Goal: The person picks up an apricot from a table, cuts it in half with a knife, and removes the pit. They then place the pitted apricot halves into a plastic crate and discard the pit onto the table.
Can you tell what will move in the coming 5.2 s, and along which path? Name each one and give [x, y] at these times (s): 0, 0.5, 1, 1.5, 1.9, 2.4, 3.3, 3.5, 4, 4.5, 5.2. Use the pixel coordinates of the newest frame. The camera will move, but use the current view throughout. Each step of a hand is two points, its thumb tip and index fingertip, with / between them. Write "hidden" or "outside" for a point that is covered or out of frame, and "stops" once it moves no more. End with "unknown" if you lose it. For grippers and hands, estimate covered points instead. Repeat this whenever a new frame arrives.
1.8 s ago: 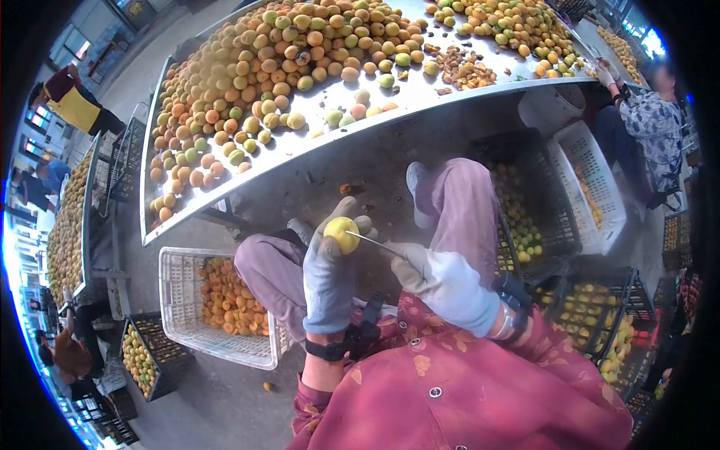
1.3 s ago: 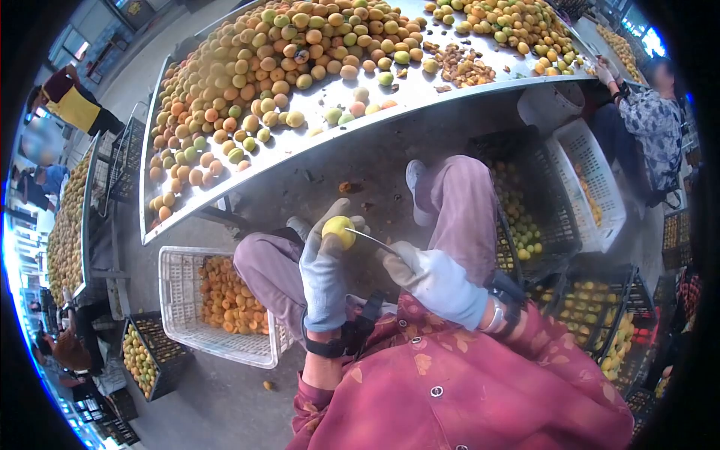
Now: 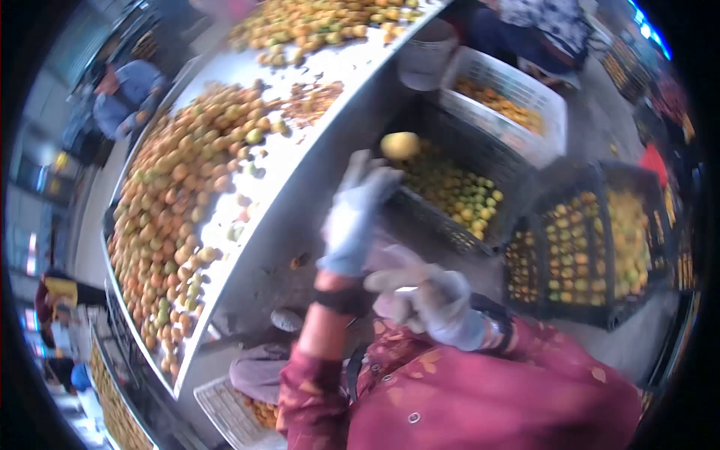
red-handled curved knife: [409, 289] [371, 242] [345, 227] [343, 230] [341, 229] [340, 235] [309, 271] [287, 311] [280, 353] [285, 363] [258, 344]
yellow-orange apricot: hidden hidden hidden hidden hidden [206, 195] [195, 301] [208, 326] [230, 361] [240, 363] [267, 363]
left hand: [381, 183]/[386, 165] [280, 246]/[294, 242] [195, 259]/[198, 247] [178, 209]/[170, 203] [181, 190]/[163, 193] [203, 207]/[195, 201] [175, 303]/[192, 267] [189, 335]/[200, 294] [202, 361]/[224, 329] [207, 359]/[236, 336] [230, 356]/[261, 343]
right hand: [418, 287]/[382, 283] [371, 223]/[351, 245] [340, 211]/[331, 232] [339, 206]/[336, 236] [335, 207]/[338, 234] [334, 215]/[335, 237] [311, 281]/[302, 282] [290, 323]/[282, 319] [274, 366]/[279, 356] [278, 377]/[283, 362] [263, 359]/[250, 323]

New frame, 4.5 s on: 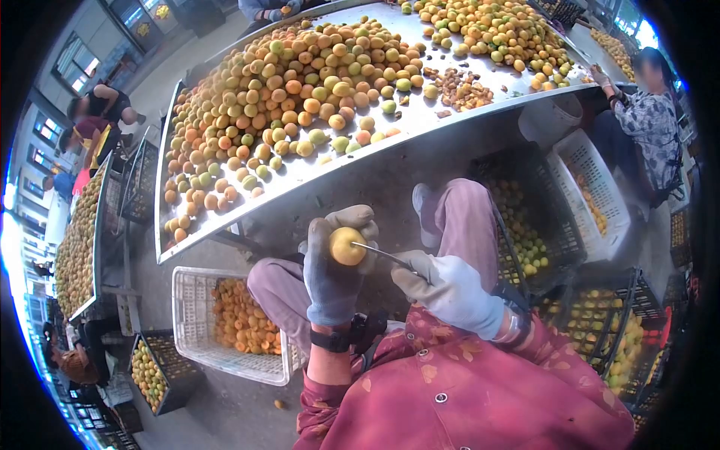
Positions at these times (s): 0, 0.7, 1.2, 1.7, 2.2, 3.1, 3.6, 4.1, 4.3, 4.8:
red-handled curved knife: [407, 267] [385, 236] [389, 233] [385, 243] [390, 278] [377, 242] [376, 245] [380, 276] [408, 248] [407, 250]
yellow-orange apricot: [348, 246] [373, 262] [373, 265] [373, 266] [370, 265] [365, 266] [368, 267] [366, 271] [363, 264] [356, 264]
left hand: [310, 222]/[361, 217] [339, 234]/[377, 239] [342, 234]/[379, 240] [344, 237]/[375, 244] [340, 235]/[371, 237] [339, 238]/[359, 238] [337, 236]/[367, 244] [338, 240]/[365, 243] [337, 232]/[376, 243] [320, 238]/[369, 243]
right hand: [395, 276]/[397, 267] [386, 252]/[384, 214] [390, 248]/[384, 200] [379, 262]/[378, 209] [392, 254]/[361, 237] [374, 260]/[370, 213] [373, 262]/[370, 214] [376, 269]/[361, 231] [411, 230]/[375, 218] [401, 258]/[389, 256]

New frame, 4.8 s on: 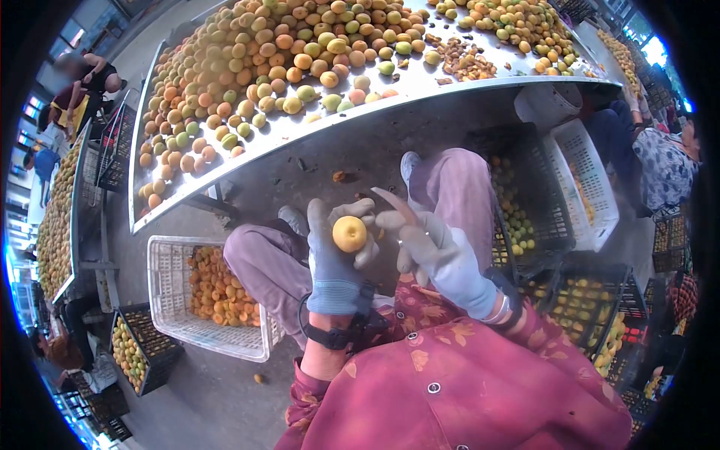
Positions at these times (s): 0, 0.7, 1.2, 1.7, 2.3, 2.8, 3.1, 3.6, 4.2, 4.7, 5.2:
red-handled curved knife: [412, 220] [408, 256] [415, 242] [415, 246] [412, 263] [413, 242] [409, 251] [390, 251] [397, 238] [396, 243] [398, 252]
yellow-orange apricot: [350, 234] [346, 241] [356, 248] [352, 244] [363, 252] [354, 244] [347, 242] [344, 240] [336, 237] [337, 239] [343, 240]
left hand: [309, 202]/[364, 210] [312, 201]/[361, 216] [328, 202]/[378, 231] [320, 201]/[371, 222] [336, 206]/[383, 234] [325, 204]/[373, 225] [315, 205]/[362, 219] [311, 209]/[352, 214] [298, 215]/[346, 207] [333, 250]/[343, 201] [338, 249]/[354, 204]
right hand: [406, 229]/[389, 226] [402, 266]/[409, 259] [418, 262]/[417, 279] [408, 263]/[416, 254] [411, 272]/[416, 286] [406, 259]/[412, 259] [400, 265]/[411, 261] [387, 262]/[392, 250] [387, 252]/[385, 249] [386, 256]/[389, 255] [382, 264]/[396, 264]

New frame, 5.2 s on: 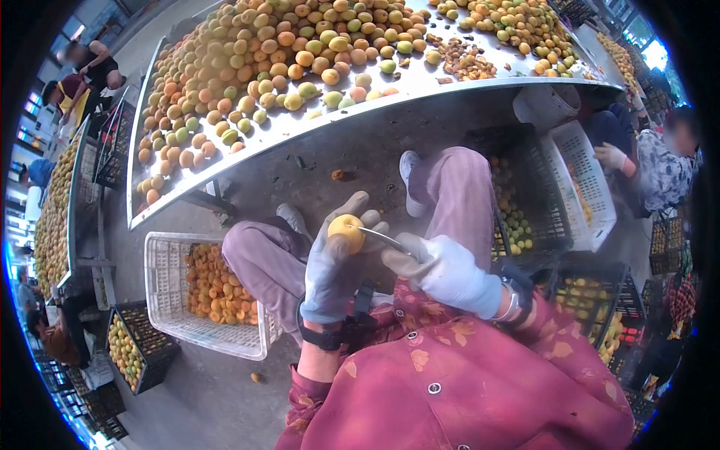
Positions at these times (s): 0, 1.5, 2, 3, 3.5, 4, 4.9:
red-handled curved knife: [401, 246] [390, 238] [387, 233] [382, 238] [382, 250] [433, 234] [384, 223]
yellow-orange apricot: [345, 234] [353, 224] [358, 223] [356, 224] [353, 228] [323, 230] [371, 250]
left hand: [342, 243]/[357, 199] [370, 231]/[353, 195] [368, 225]/[362, 198] [337, 217]/[357, 203] [355, 224]/[360, 197] [334, 228]/[320, 203] [393, 252]/[370, 219]
right hand: [385, 259]/[398, 260] [379, 249]/[392, 245] [386, 256]/[375, 236] [380, 251]/[382, 240] [371, 263]/[372, 249] [417, 228]/[401, 225] [372, 218]/[361, 219]

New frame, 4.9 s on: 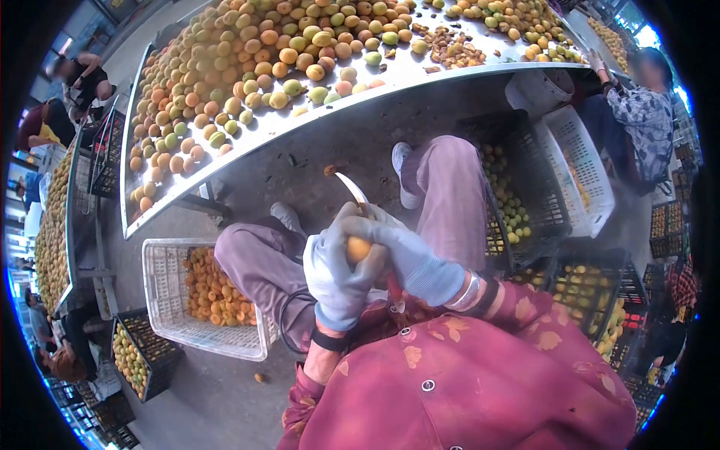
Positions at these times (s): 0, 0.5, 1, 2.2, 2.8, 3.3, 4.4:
red-handled curved knife: [370, 219] [375, 231] [372, 207] [369, 244] [360, 250] [355, 249] [354, 248]
yellow-orange apricot: [358, 247] [345, 244] [351, 238] [321, 237] [325, 243] [327, 243] [331, 241]
left hand: [381, 248]/[355, 215] [361, 242]/[336, 215] [375, 246]/[338, 202] [329, 247]/[317, 208] [331, 245]/[319, 217] [320, 244]/[335, 223] [327, 233]/[340, 222]
right hand: [357, 215]/[347, 216] [361, 217]/[351, 224] [349, 211]/[339, 214] [362, 255]/[359, 245] [361, 263]/[365, 253] stops

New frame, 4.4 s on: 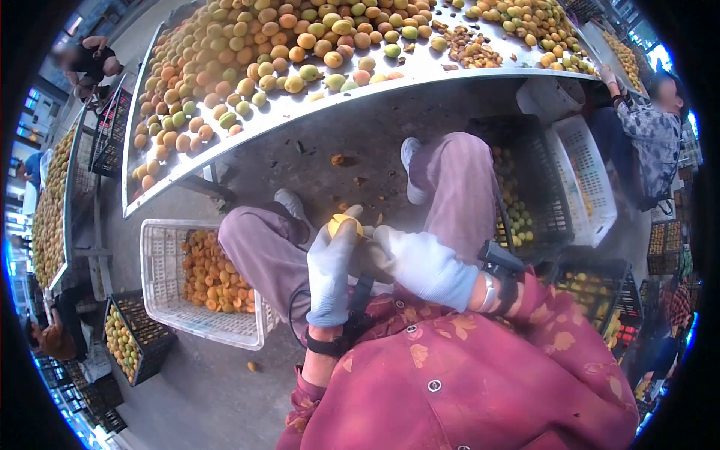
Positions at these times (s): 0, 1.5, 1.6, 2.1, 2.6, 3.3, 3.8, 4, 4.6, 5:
red-handled curved knife: [369, 237] [374, 229] [373, 230] [209, 267] [273, 220] [291, 241] [319, 246] [324, 243] stops
yellow-orange apricot: [345, 228] [355, 239] [353, 241] [201, 302] [221, 301] [287, 275] [288, 274] [288, 272] [297, 270] [298, 274]
apricot half: hidden [352, 210] [351, 213] [181, 270] hidden hidden hidden hidden hidden hidden
left hand: [343, 220]/[355, 210] [369, 242]/[368, 230] [366, 247]/[366, 231] [187, 304]/[198, 275] [188, 301]/[225, 258] [261, 257]/[295, 263] [266, 259]/[293, 254] [268, 259]/[297, 249] [275, 261]/[295, 246] [276, 262]/[302, 251]
right hand: [371, 251]/[383, 243] [372, 240]/[360, 193] [372, 246]/[357, 194] [211, 263]/[210, 246] [250, 235]/[239, 226] [258, 246]/[245, 218] [282, 267]/[285, 262] [291, 260]/[290, 255] [296, 263]/[298, 256] [299, 266]/[291, 255]

